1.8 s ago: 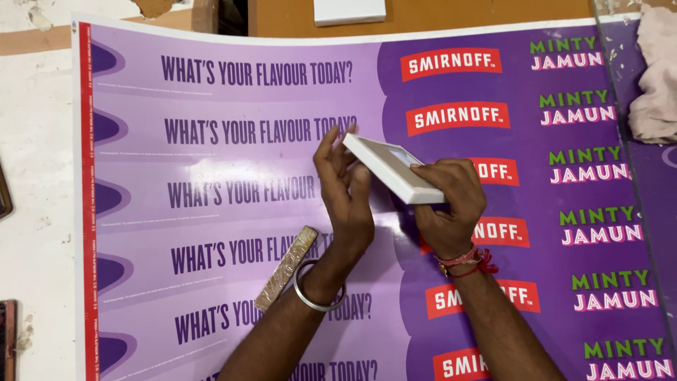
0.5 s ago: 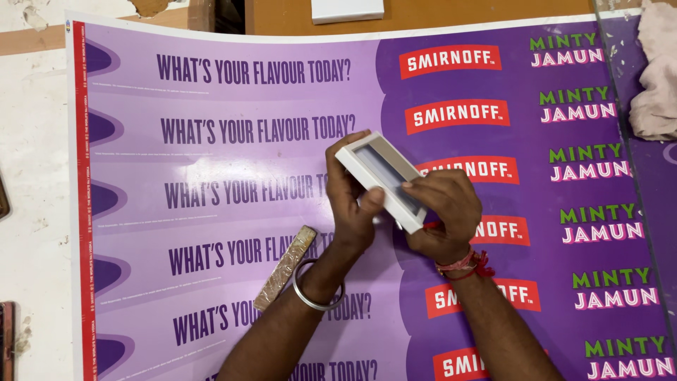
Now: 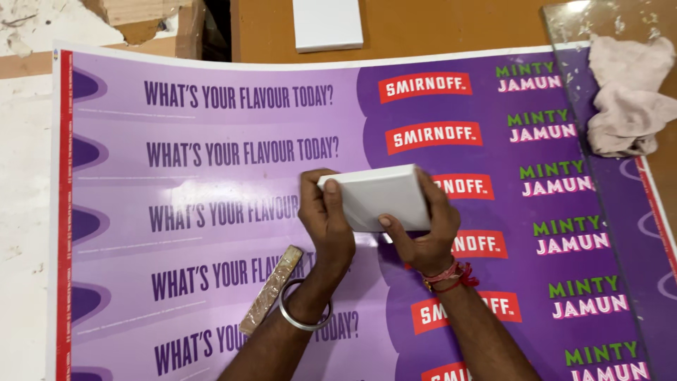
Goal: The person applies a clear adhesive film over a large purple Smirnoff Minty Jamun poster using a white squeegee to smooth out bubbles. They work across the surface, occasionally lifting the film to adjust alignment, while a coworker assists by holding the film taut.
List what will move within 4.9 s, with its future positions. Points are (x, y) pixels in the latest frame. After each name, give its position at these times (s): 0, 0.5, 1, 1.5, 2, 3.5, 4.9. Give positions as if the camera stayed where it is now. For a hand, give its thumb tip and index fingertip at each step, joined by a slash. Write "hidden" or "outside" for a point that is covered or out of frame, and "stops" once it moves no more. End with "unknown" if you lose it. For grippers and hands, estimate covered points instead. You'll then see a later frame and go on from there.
white square box: (376, 199) (385, 197) (414, 207) (409, 199) (415, 200) outside outside
left hand: (339, 184)/(338, 184) (424, 214)/(349, 157) (444, 224)/(395, 185) (438, 225)/(391, 179) (444, 227)/(393, 178) outside outside
right hand: (386, 214)/(418, 174) (398, 221)/(419, 182) (418, 228)/(439, 199) (418, 222)/(438, 195) (421, 225)/(441, 196) outside outside

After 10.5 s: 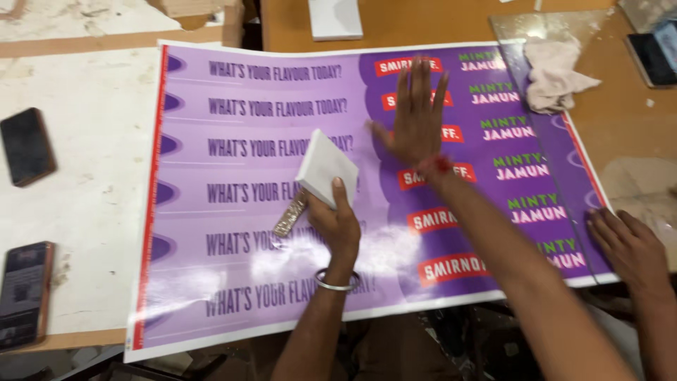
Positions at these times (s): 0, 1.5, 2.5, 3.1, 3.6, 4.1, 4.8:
white square box: (327, 169) (339, 163) (345, 166) (348, 167) (350, 165) (339, 168) (345, 189)
white square box: (334, 17) (334, 17) (334, 17) (282, 15) (286, 12) (425, 122) (429, 208)
left hand: (337, 181)/(324, 177) (336, 155)/(326, 152) (352, 142)/(350, 148) (345, 132)/(345, 139) (347, 125)/(346, 134) (346, 155)/(322, 152) (409, 228)/(334, 213)
right hand: (362, 117)/(405, 61) (325, 63)/(350, 19) (312, 32)/outside (259, 18)/outside (273, 23)/outside (398, 142)/(440, 94) (451, 232)/(472, 199)

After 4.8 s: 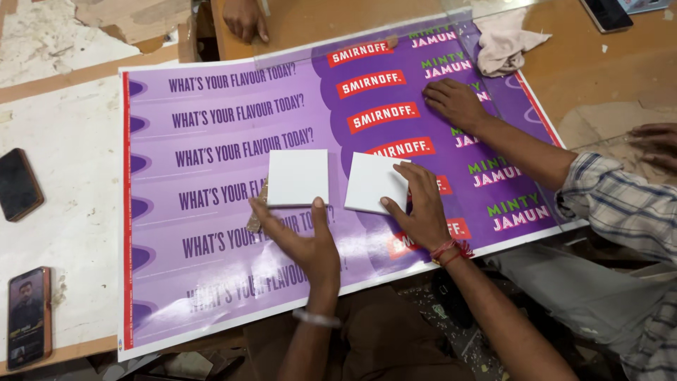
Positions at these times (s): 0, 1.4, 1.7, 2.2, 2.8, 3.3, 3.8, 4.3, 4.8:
left hand: (323, 199)/(251, 195) (311, 378)/(301, 335) (332, 223)/(321, 206) (324, 225)/(321, 219) (323, 224)/(322, 220) (321, 225)/(320, 219) stops
right hand: (383, 200)/(397, 167) (367, 210)/(377, 182) (367, 210)/(378, 182) (359, 206)/(369, 180) (359, 206)/(369, 181) (359, 206)/(367, 182) (358, 207)/(365, 182) stops

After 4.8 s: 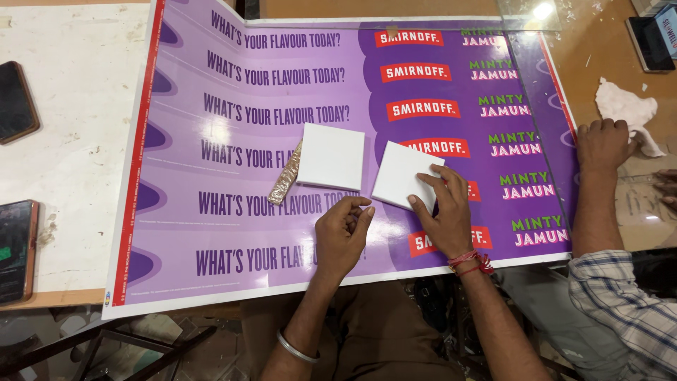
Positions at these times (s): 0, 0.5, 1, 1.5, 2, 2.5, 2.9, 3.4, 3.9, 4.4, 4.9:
gold tape-wrapped strip: (286, 176) (286, 176) (286, 176) (286, 176) (286, 176) (286, 176) (286, 176) (286, 176) (286, 176) (286, 176) (276, 193)
left hand: (371, 210)/(368, 203) (371, 210)/(368, 203) (370, 210)/(368, 204) (370, 209)/(367, 204) (370, 209)/(367, 204) (370, 210)/(367, 204) (369, 209)/(367, 204) (369, 210)/(366, 203) (368, 210)/(365, 204) (355, 205)/(350, 200) (372, 190)/(317, 154)

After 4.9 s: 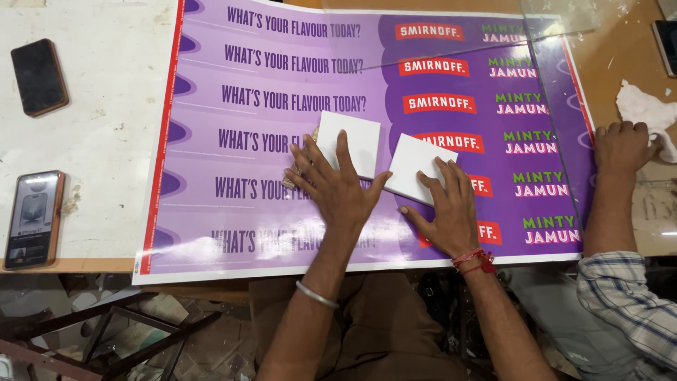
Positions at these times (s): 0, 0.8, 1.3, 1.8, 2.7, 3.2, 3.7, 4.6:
white square box: (347, 145) (347, 212) (339, 205) stops
white square box: (421, 169) (424, 174) (412, 174) (409, 172) (411, 172) (408, 176) stops
gold tape-wrapped strip: (292, 176) hidden hidden hidden hidden hidden (281, 234) (281, 234)
left hand: (388, 172)/(337, 133) (369, 246)/(335, 202) (359, 232)/(325, 191) (359, 229)/(324, 189) (360, 226)/(327, 187) (363, 232)/(316, 182) (200, 194)/(171, 170) (294, 210)/(291, 194)
right hand: (399, 211)/(421, 176) (404, 211)/(432, 155) (392, 207)/(421, 156) (391, 204)/(417, 155) (393, 203)/(419, 154) (390, 205)/(416, 157) (393, 207)/(414, 158) (388, 206)/(409, 161)

